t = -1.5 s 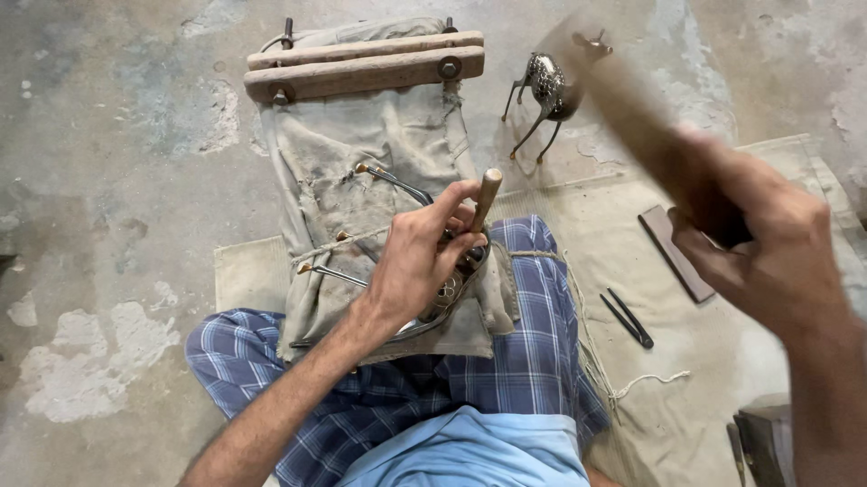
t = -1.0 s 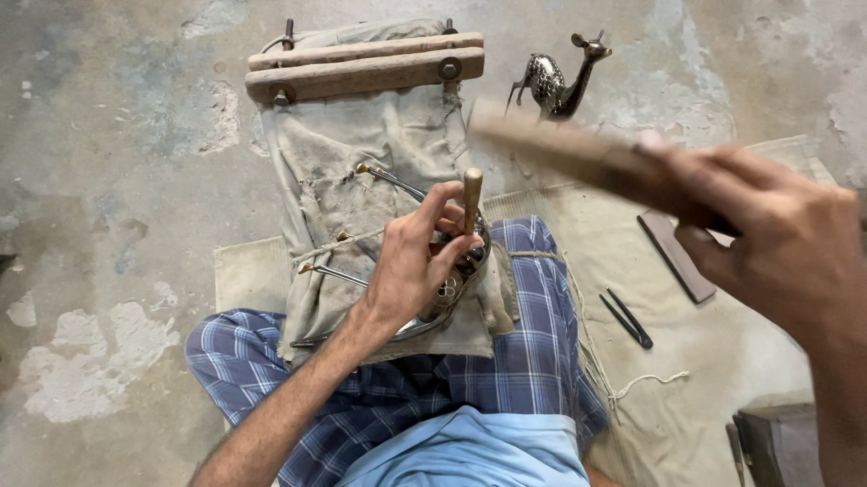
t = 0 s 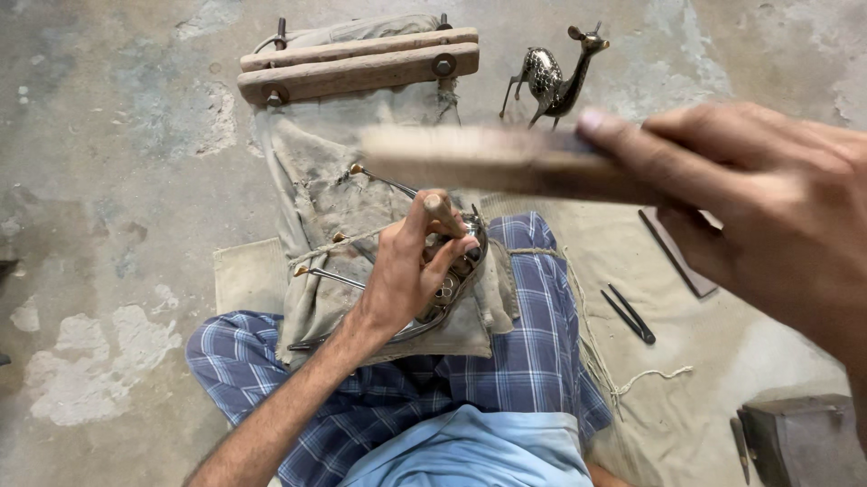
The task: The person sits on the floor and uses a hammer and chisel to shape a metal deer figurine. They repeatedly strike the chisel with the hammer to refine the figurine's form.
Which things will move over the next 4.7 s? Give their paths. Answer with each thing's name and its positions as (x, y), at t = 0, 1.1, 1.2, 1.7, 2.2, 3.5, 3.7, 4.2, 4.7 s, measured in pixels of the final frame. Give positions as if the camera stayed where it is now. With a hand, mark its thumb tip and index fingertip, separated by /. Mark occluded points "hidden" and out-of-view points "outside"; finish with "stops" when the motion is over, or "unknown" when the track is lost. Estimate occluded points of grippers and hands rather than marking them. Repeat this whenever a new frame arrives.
flat wooden mallet stick: (623, 168) (659, 202) (657, 187) (716, 198) (650, 254) (573, 289) (569, 296) (612, 284) (633, 279)
small wooden-handled chisel: (448, 222) (490, 220) (497, 216) (517, 229) (524, 242) (524, 229) (527, 234) (532, 243) (536, 246)
left hand: (470, 238)/(451, 210) (491, 241)/(491, 195) (495, 241)/(496, 194) (494, 256)/(521, 212) (494, 266)/(529, 230) (493, 254)/(525, 219) (495, 254)/(526, 225) (497, 262)/(539, 230) (497, 258)/(539, 230)
right hand: (640, 192)/(581, 116) (697, 230)/(661, 175) (669, 223)/(682, 144) (676, 259)/(738, 192) (663, 271)/(687, 228) (574, 334)/(593, 274) (576, 337)/(581, 277) (610, 321)/(634, 274) (606, 309)/(637, 267)

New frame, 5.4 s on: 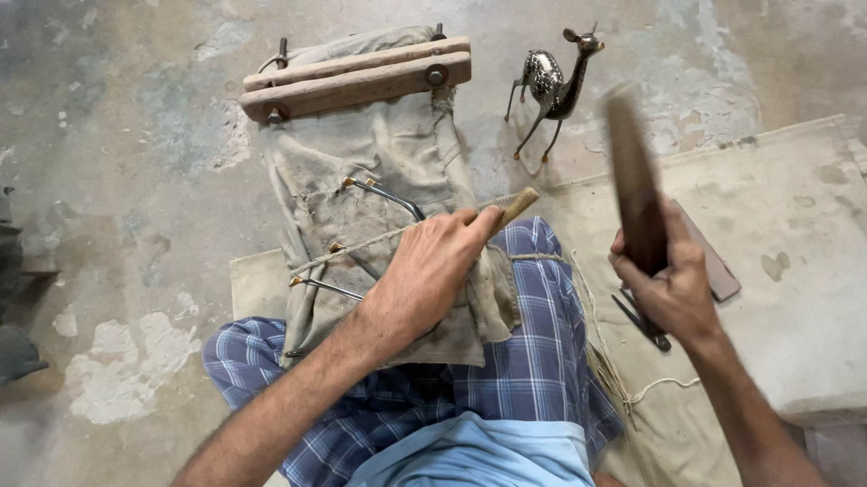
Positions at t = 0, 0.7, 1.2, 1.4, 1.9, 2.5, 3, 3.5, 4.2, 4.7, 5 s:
flat wooden mallet stick: (641, 210) (610, 233) (629, 178) (626, 169) (615, 119) (618, 156) (645, 203) (642, 168) (648, 164) (642, 215) (639, 235)
small wooden-handled chisel: (504, 218) (467, 204) (467, 202) (463, 201) (442, 212) (431, 225) (454, 216) (457, 215) (458, 210) (490, 218) (505, 227)
left hand: (451, 248)/(487, 211) (465, 247)/(466, 193) (464, 244)/(463, 194) (460, 241)/(454, 200) (453, 245)/(435, 200) (452, 251)/(426, 216) (466, 249)/(451, 205) (466, 246)/(453, 203) (467, 246)/(454, 204) (476, 253)/(486, 203) (471, 255)/(498, 215)
right hand: (615, 253)/(632, 189) (606, 262)/(582, 205) (641, 211)/(600, 159) (629, 201)/(587, 149) (624, 163)/(585, 78) (627, 179)/(550, 131) (639, 219)/(580, 186) (663, 196)/(601, 142) (667, 195)/(608, 143) (648, 258)/(627, 185) (634, 283)/(649, 217)

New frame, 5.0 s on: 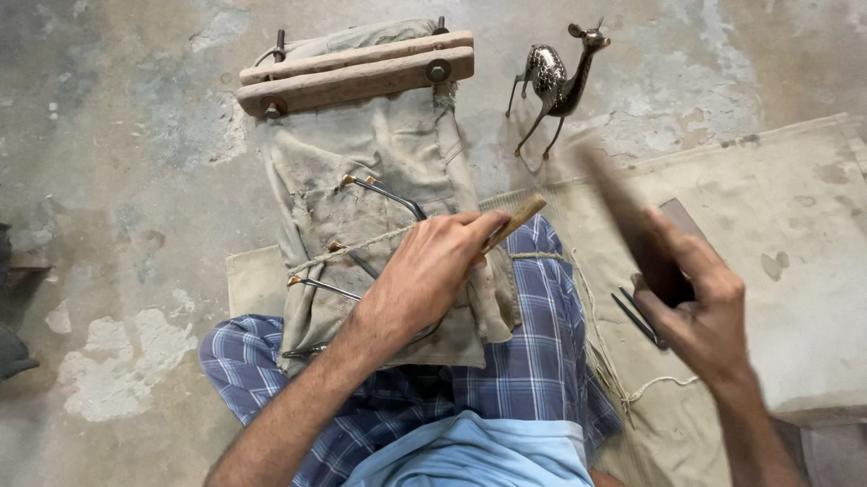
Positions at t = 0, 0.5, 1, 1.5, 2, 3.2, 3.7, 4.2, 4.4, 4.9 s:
flat wooden mallet stick: (643, 237) (664, 308) (659, 329) (596, 230) (638, 157) (642, 190) (620, 183) (617, 183) (616, 174) (655, 181)
small wooden-handled chisel: (509, 227) (530, 253) (491, 210) (448, 221) (446, 222) (428, 244) (430, 246) (430, 242) (434, 238) (454, 227)
left hand: (474, 255)/(502, 215) (483, 259)/(527, 237) (480, 251)/(490, 206) (462, 252)/(440, 201) (452, 251)/(438, 203) (452, 257)/(426, 240) (455, 261)/(422, 242) (455, 260)/(425, 236) (457, 258)/(428, 229) (467, 253)/(447, 210)
right hand: (637, 284)/(654, 218) (616, 328)/(678, 287) (602, 348)/(648, 300) (592, 280)/(605, 218) (650, 198)/(617, 131) (626, 192)/(568, 168) (628, 197)/(559, 149) (633, 185)/(551, 158) (608, 203)/(558, 151) (650, 200)/(601, 162)

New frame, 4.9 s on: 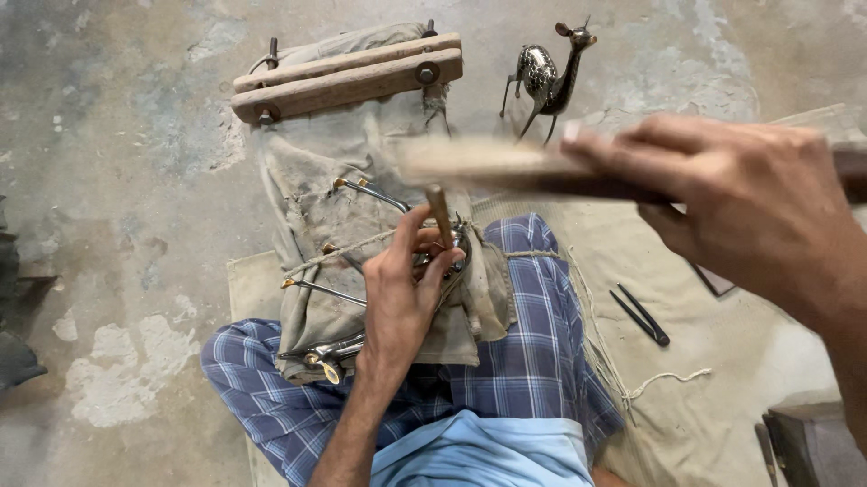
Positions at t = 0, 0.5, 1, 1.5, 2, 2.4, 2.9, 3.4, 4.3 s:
flat wooden mallet stick: (637, 173) (645, 203) (608, 270) (668, 326) (642, 210) (614, 237) (610, 180) (593, 123) (554, 124)
small wooden-handled chisel: (443, 225) (486, 226) (514, 245) (479, 206) (485, 230) (497, 235) (454, 204) (424, 204) (403, 226)
left hand: (457, 250)/(435, 208) (474, 260)/(485, 208) (473, 259)/(512, 229) (462, 246)/(478, 195) (458, 260)/(486, 214) (453, 253)/(491, 217) (454, 240)/(453, 190) (434, 237)/(419, 209) (427, 247)/(395, 208)
right hand: (633, 192)/(584, 156) (651, 242)/(644, 179) (607, 317)/(628, 258) (586, 337)/(612, 312) (620, 267)/(660, 213) (627, 269)/(631, 219) (627, 214)/(610, 154) (597, 149)/(530, 107) (566, 159)/(510, 95)

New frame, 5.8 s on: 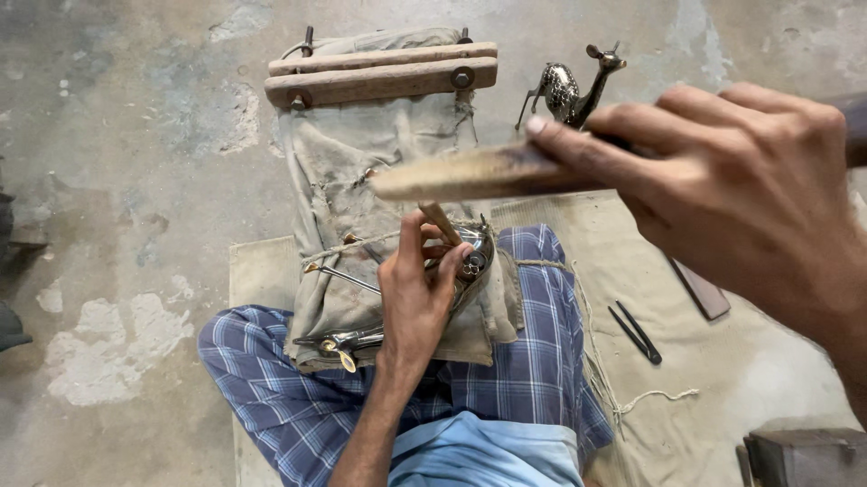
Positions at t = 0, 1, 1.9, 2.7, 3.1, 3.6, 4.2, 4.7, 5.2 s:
flat wooden mallet stick: (616, 156) (659, 269) hidden (620, 270) (628, 244) (613, 239) (629, 231) (651, 223) (652, 226)
small wooden-handled chisel: (444, 227) (520, 247) (483, 178) (525, 198) (518, 204) (515, 205) (528, 197) stops
left hand: (466, 246)/(440, 219) (479, 262)/(528, 229) (483, 209)/(487, 157) (510, 228)/(521, 192) (501, 227)/(516, 195) (499, 228)/(509, 200) (514, 232)/(527, 187) (517, 234)/(534, 189) (515, 231)/(535, 188)
right hand: (614, 160)/(548, 135) (664, 275)/(684, 247) unknown

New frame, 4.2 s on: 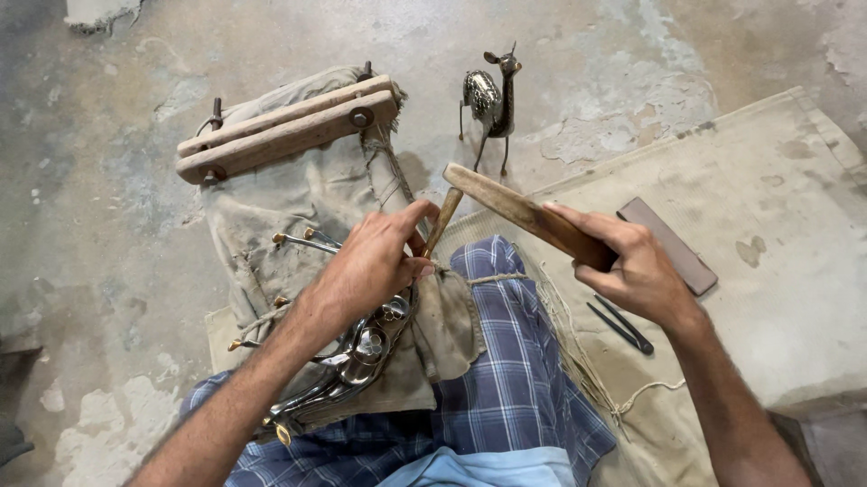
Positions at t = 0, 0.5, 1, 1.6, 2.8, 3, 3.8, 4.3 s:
flat wooden mallet stick: (562, 234) (574, 226) (574, 230) (586, 221) (611, 285) (609, 344) (586, 257) (561, 254)
small wooden-handled chisel: (439, 227) (437, 237) (433, 234) (439, 242) (392, 234) (394, 202) (457, 236) (452, 229)
left hand: (432, 266)/(435, 217) (428, 272)/(432, 223) (425, 268)/(431, 222) (427, 277)/(435, 227) (404, 255)/(403, 215) (403, 239)/(391, 181) (433, 263)/(453, 230) (432, 267)/(447, 228)
right hand: (578, 265)/(564, 198) (582, 268)/(566, 197) (585, 271)/(571, 198) (591, 275)/(586, 207) (595, 322)/(602, 278) (526, 363)/(539, 350) (567, 294)/(577, 238) (568, 286)/(570, 220)

